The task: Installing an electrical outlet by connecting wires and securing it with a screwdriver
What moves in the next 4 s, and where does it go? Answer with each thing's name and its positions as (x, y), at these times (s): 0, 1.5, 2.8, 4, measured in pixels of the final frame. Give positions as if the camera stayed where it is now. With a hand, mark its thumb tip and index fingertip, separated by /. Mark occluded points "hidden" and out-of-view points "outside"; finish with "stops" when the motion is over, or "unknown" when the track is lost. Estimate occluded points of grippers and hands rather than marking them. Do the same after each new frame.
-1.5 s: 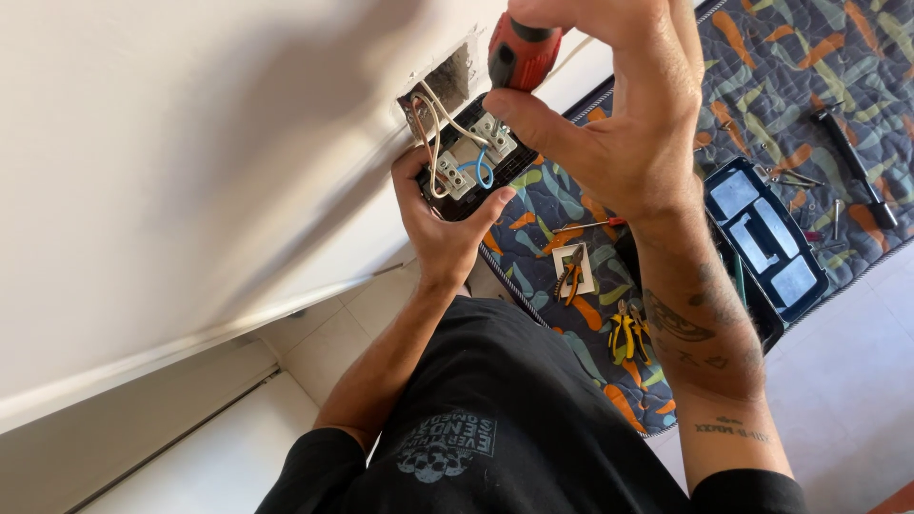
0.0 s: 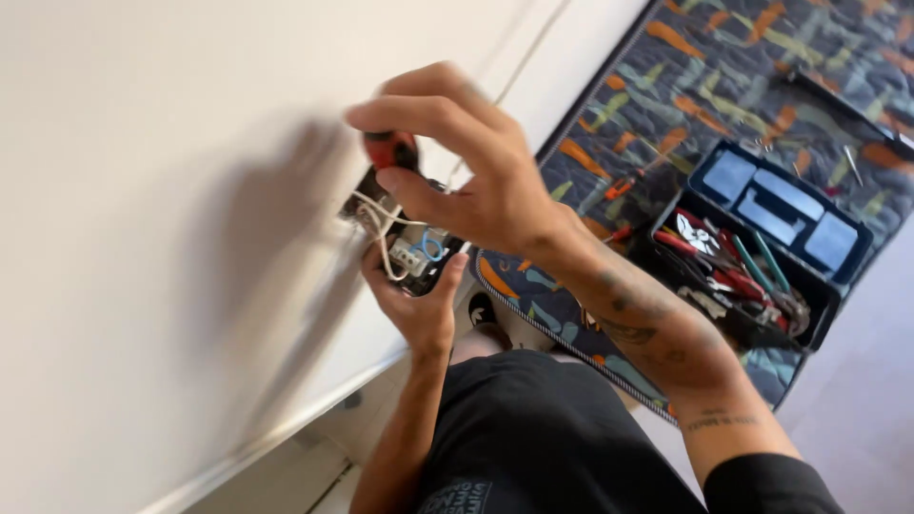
red and black screwdriver: (391, 151) (401, 175) (405, 161) (410, 147)
black electrical outlet with white terminals: (421, 250) (430, 252) (442, 240) (437, 238)
left hand: (462, 256)/(390, 233) (476, 255)/(399, 250) (482, 256)/(411, 245) (478, 253)/(410, 244)
right hand: (386, 169)/(366, 109) (429, 210)/(387, 143) (414, 172)/(381, 118) (422, 154)/(390, 85)

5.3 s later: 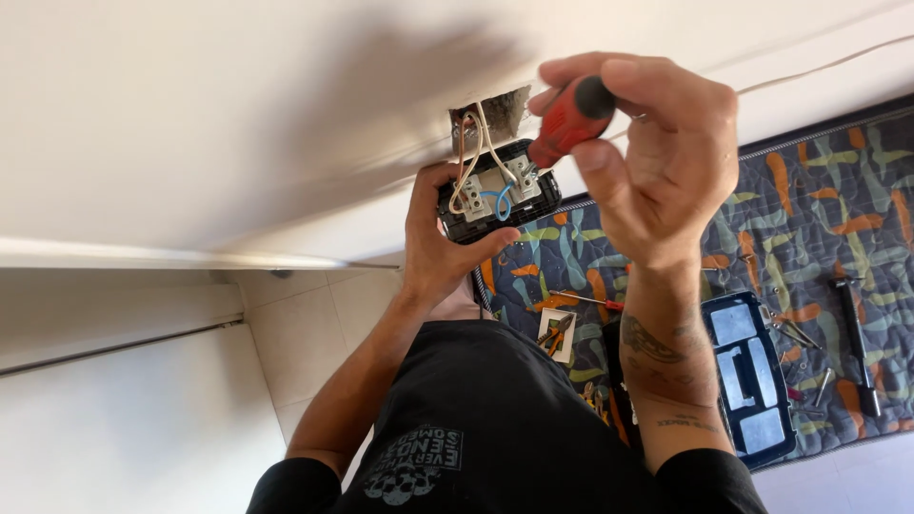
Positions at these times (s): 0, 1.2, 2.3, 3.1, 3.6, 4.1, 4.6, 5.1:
red and black screwdriver: (568, 121) (566, 124) (600, 140) (593, 143) (582, 164) (592, 158) (645, 154) (608, 142)
right hand: (580, 147)/(633, 63) (541, 170)/(578, 74) (613, 158)/(636, 95) (620, 173)/(660, 91) (592, 184)/(627, 110) (584, 185)/(656, 94) (641, 186)/(784, 76) (609, 175)/(706, 47)

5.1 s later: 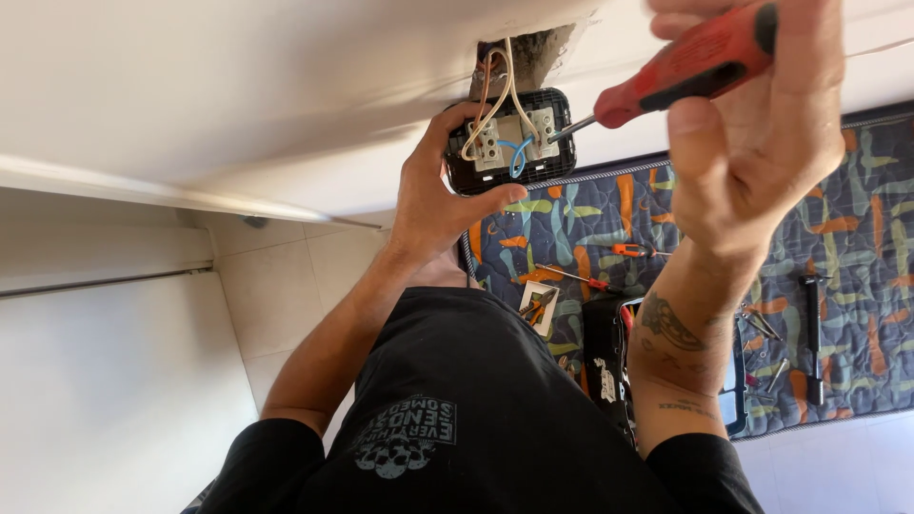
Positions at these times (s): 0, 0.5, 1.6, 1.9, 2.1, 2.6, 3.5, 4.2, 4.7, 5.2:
red and black screwdriver: (671, 79) (672, 119) (653, 153) (655, 154) (728, 180) (730, 171) (675, 97) (404, 32) outside outside
black electrical outlet with white terminals: (510, 141) (520, 139) (525, 159) (528, 165) (504, 156) (514, 149) (522, 165) (496, 199) hidden hidden
long cream electrical cable: (874, 50) (874, 50) (777, 48) (781, 53) (789, 106) stops
left hand: (522, 190)/(484, 110) (529, 189)/(492, 106) (528, 214)/(500, 126) (529, 216)/(501, 131) (512, 204)/(479, 129) (521, 198)/(488, 123) (518, 212)/(507, 123) (474, 197)/(493, 131) (447, 147)/(469, 137) (466, 165)/(468, 138)
right hand: (667, 116)/outside (653, 108)/(654, 75) (606, 151)/(618, 145) (614, 150)/(620, 143) (822, 106)/(779, 122) outside/(784, 137) (793, 88)/(727, 30) (353, 67)/(351, 2) (386, 20)/outside (381, 42)/outside

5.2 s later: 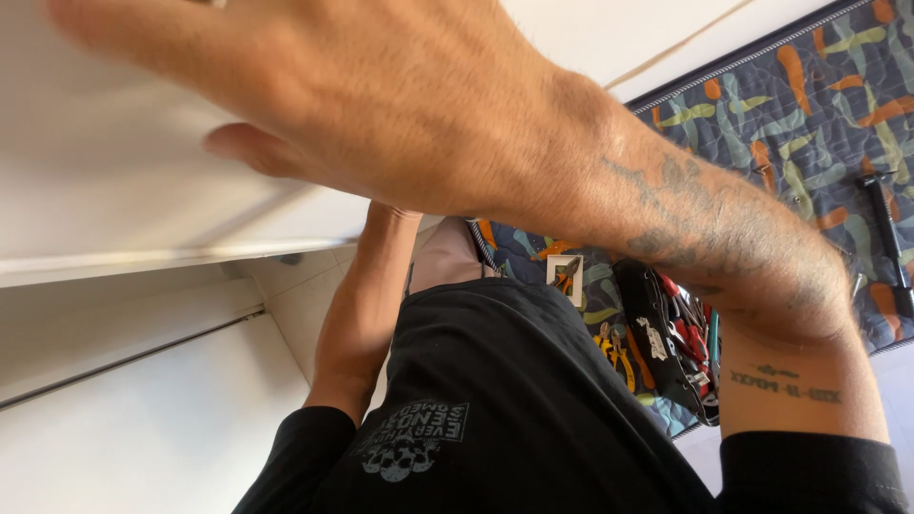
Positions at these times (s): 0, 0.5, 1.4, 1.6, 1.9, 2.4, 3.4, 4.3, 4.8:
red and black screwdriver: (183, 55) (192, 20) (236, 55) (331, 73) (484, 102) (699, 123) (574, 104) (452, 152) (428, 153)
black electrical outlet with white terminals: hidden hidden hidden hidden (487, 142) (508, 151) (441, 133) (419, 140) (409, 136)
left hand: (458, 161)/(452, 134) (448, 167)/(436, 132) (469, 163)/(449, 91) (475, 175)/(456, 90) (494, 192)/(476, 96) (520, 199)/(477, 120) (454, 181)/(407, 88) (383, 164)/(350, 109) (378, 167)/(344, 98)
right hand: (270, 96)/(129, 27) (304, 69)/(198, 41) (290, 107)/(214, 72) (337, 103)/(234, 62) (537, 132)/(481, 103) (734, 140)/(747, 55) (582, 118)/(566, 78) (460, 155)/(470, 147) (445, 161)/(456, 150)

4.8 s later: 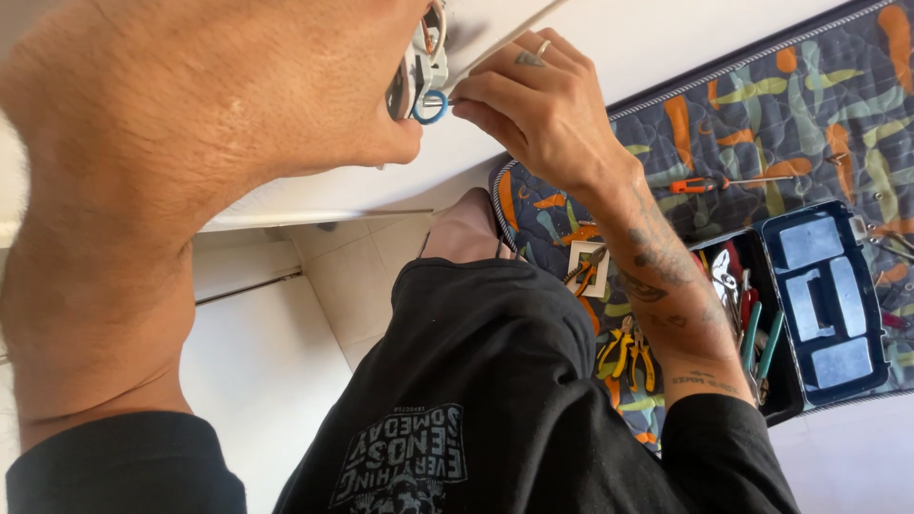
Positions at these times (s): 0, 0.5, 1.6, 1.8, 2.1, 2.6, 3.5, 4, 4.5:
red and black screwdriver: (444, 103) hidden (592, 194) (567, 206) (598, 206) (589, 212) (556, 188) (596, 176) (550, 202)
black electrical outlet with white terminals: (418, 69) (415, 69) (545, 118) (519, 139) (543, 130) (541, 129) (554, 106) (567, 103) (582, 94)
left hand: (385, 100)/(354, 20) (403, 129)/(385, 13) (350, 202)/(319, 157) (454, 174)/(442, 153) (493, 188)/(486, 158) (513, 181)/(494, 156) (540, 164)/(536, 157) (517, 131)/(517, 113) (530, 154)/(520, 134)
right hand: (461, 113)/(473, 101) (495, 106)/(519, 110) (516, 190)/(594, 73) (499, 189)/(574, 86) (511, 185)/(584, 96) (515, 186)/(560, 80) (498, 153)/(578, 81) (544, 154)/(588, 81) (569, 150)/(566, 128)

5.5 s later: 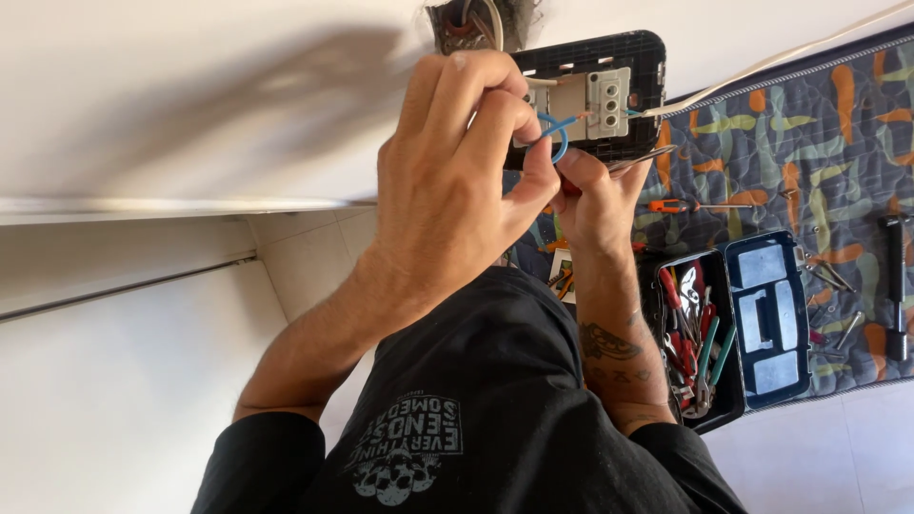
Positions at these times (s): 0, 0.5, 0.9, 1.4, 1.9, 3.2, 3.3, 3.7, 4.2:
red and black screwdriver: (588, 176) (584, 195) (624, 229) (673, 192) (650, 220) (558, 309) (565, 316) (539, 293) (638, 272)
black electrical outlet with white terminals: (583, 100) (553, 118) (545, 136) (551, 126) (528, 121) (550, 102) (554, 110) (571, 108) (570, 105)
long cream electrical cable: (771, 60) (771, 60) (771, 60) (729, 101) (741, 140) (702, 37) stops
left hand: (538, 140)/(517, 135) (549, 206)/(466, 109) (537, 232)/(502, 104) (533, 184)/(523, 111) (547, 188)/(527, 118) (517, 170)/(488, 106) (518, 171)/(491, 106) (526, 163)/(521, 102) (522, 152)/(525, 96)
right hand: (568, 152)/(574, 129) (522, 171)/(595, 96) (580, 195)/(589, 130) (619, 132)/(623, 125) (583, 156)/(613, 163) (555, 275)/(557, 260) (555, 301)/(564, 261) (524, 306)/(570, 274) (604, 294)/(666, 322)

